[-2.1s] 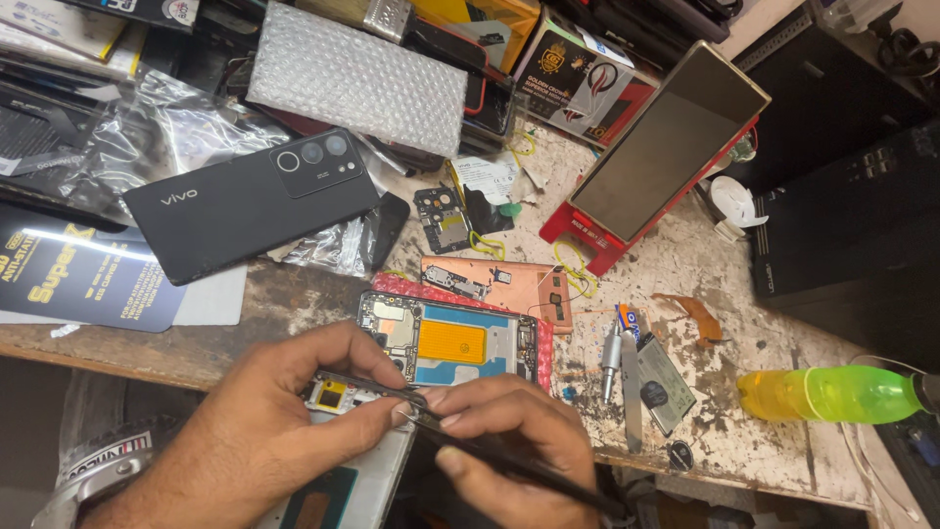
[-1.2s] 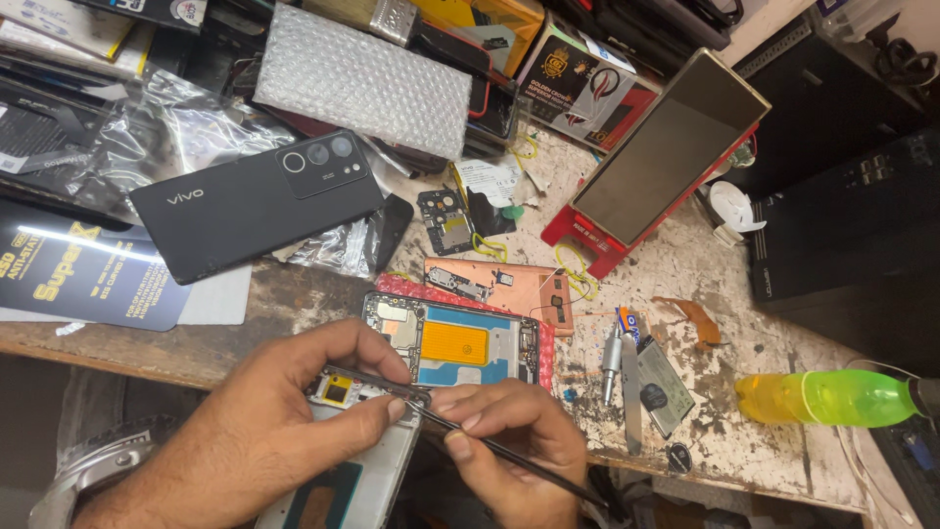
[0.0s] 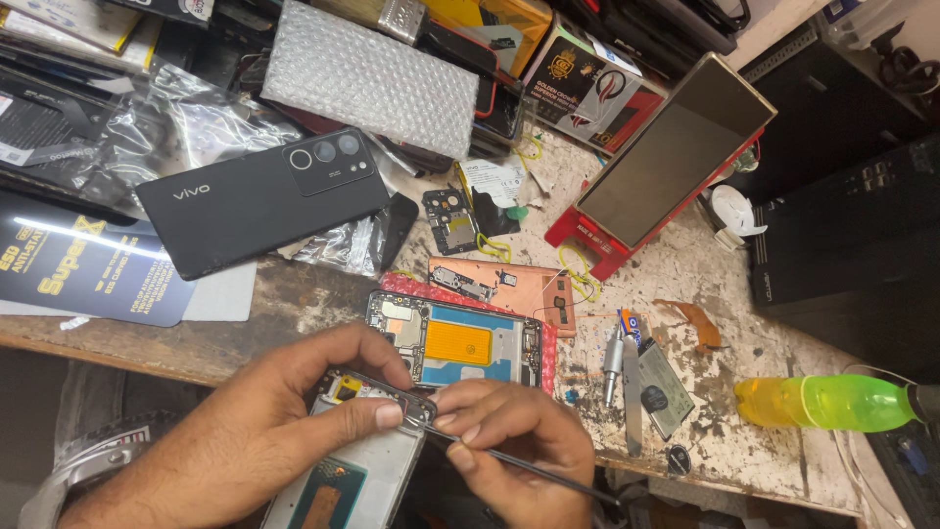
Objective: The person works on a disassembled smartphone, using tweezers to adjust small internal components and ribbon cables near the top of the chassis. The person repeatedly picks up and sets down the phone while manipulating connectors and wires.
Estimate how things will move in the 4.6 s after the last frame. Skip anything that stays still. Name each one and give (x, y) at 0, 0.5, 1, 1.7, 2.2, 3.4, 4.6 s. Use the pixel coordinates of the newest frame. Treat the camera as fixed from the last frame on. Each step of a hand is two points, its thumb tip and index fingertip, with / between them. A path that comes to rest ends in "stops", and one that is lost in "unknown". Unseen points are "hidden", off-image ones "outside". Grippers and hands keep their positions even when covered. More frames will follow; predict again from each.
black tweezers: (514, 461) (508, 485) (432, 468) (442, 467) hidden hidden (611, 480)
silver phone frame with teal and copper patch: (342, 470) (339, 471) (342, 479) (342, 473) (369, 454) (405, 31) (395, 79)
left hand: (396, 415)/(399, 393) (387, 403)/(395, 389) (381, 431)/(401, 419) (383, 418)/(394, 414) (404, 418)/(412, 412) (389, 74)/outside (430, 402)/(458, 285)
right hand: (456, 450)/(478, 439) (434, 467)/(464, 465) (449, 514)/(457, 501) (462, 519)/(464, 499) (434, 435)/(459, 410) (480, 430)/(492, 428) (566, 410)/(574, 404)

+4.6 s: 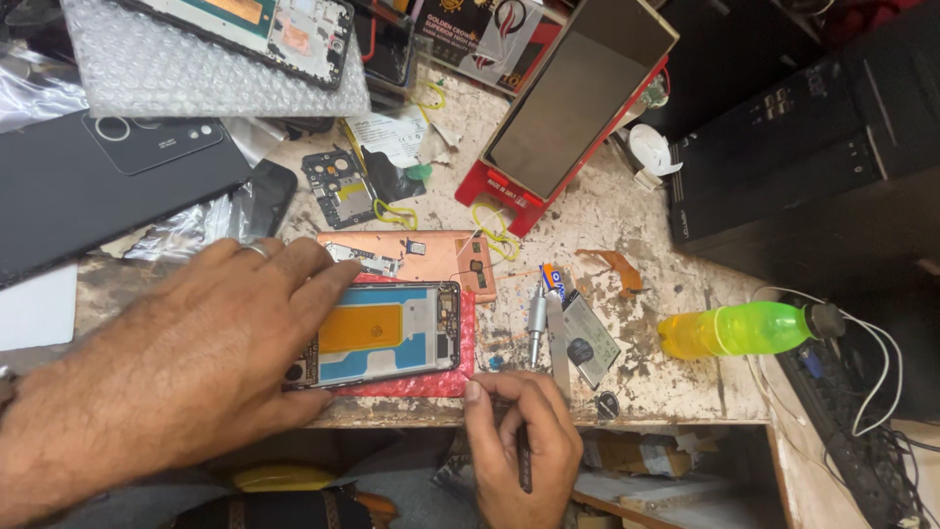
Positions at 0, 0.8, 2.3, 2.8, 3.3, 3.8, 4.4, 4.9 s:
black tweezers: (523, 453) (546, 413) (477, 459) (409, 481) (429, 483) (408, 494) (401, 493) (384, 486)
phone chassis with orange and blue patches: (357, 334) (361, 385) (312, 478) (316, 476) (294, 487) (311, 483) (311, 486) (322, 484)
left hand: (316, 405)/(339, 264) (336, 449)/(331, 319) (309, 403)/(321, 357) (309, 418)/(327, 351) (305, 411)/(309, 338) (313, 414)/(322, 348) (311, 417)/(323, 359) (316, 418)/(327, 364)
right hand: (474, 386)/(482, 379) (461, 377)/(464, 370) (382, 399)/(384, 385) (360, 389)/(359, 361) (363, 393)/(364, 365) (357, 399)/(361, 376) (362, 407)/(367, 387) (366, 404)/(367, 378)

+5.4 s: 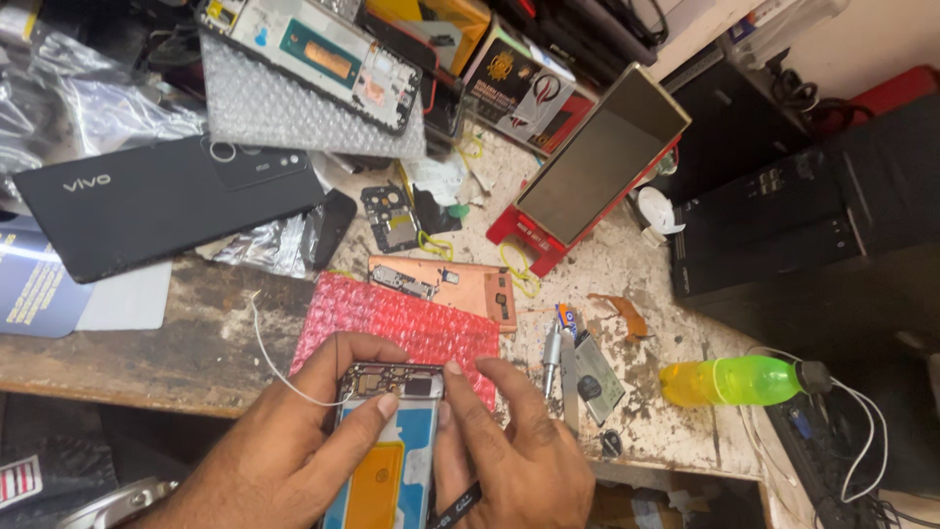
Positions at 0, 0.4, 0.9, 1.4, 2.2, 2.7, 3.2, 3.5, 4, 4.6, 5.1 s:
black tweezers: (461, 504) (525, 441) (512, 399) (463, 429) (494, 376) (510, 348) (492, 335) (511, 370) (544, 433) (551, 446) (537, 442)
phone chassis with orange and blue patches: (382, 470) (381, 479) (376, 478) (372, 475) (350, 467) (349, 456) (353, 465) (348, 459) (387, 469) (386, 477) (386, 477)
left hand: (385, 409)/(394, 361) (387, 415)/(394, 364) (387, 408)/(401, 366) (381, 407)/(390, 370) (381, 383)/(385, 358) (388, 366)/(407, 348) (382, 385)/(404, 360) (385, 383)/(400, 344) (383, 436)/(403, 377) stops
right hand: (448, 421)/(450, 374) (452, 394)/(451, 375) (434, 382)/(433, 376) (426, 380)/(429, 363) (425, 375)/(423, 360) (439, 355)/(425, 343) (422, 374)/(420, 365) (426, 372)/(425, 350) (441, 416)/(445, 382) (451, 420)/(451, 395) (431, 427)/(439, 393)

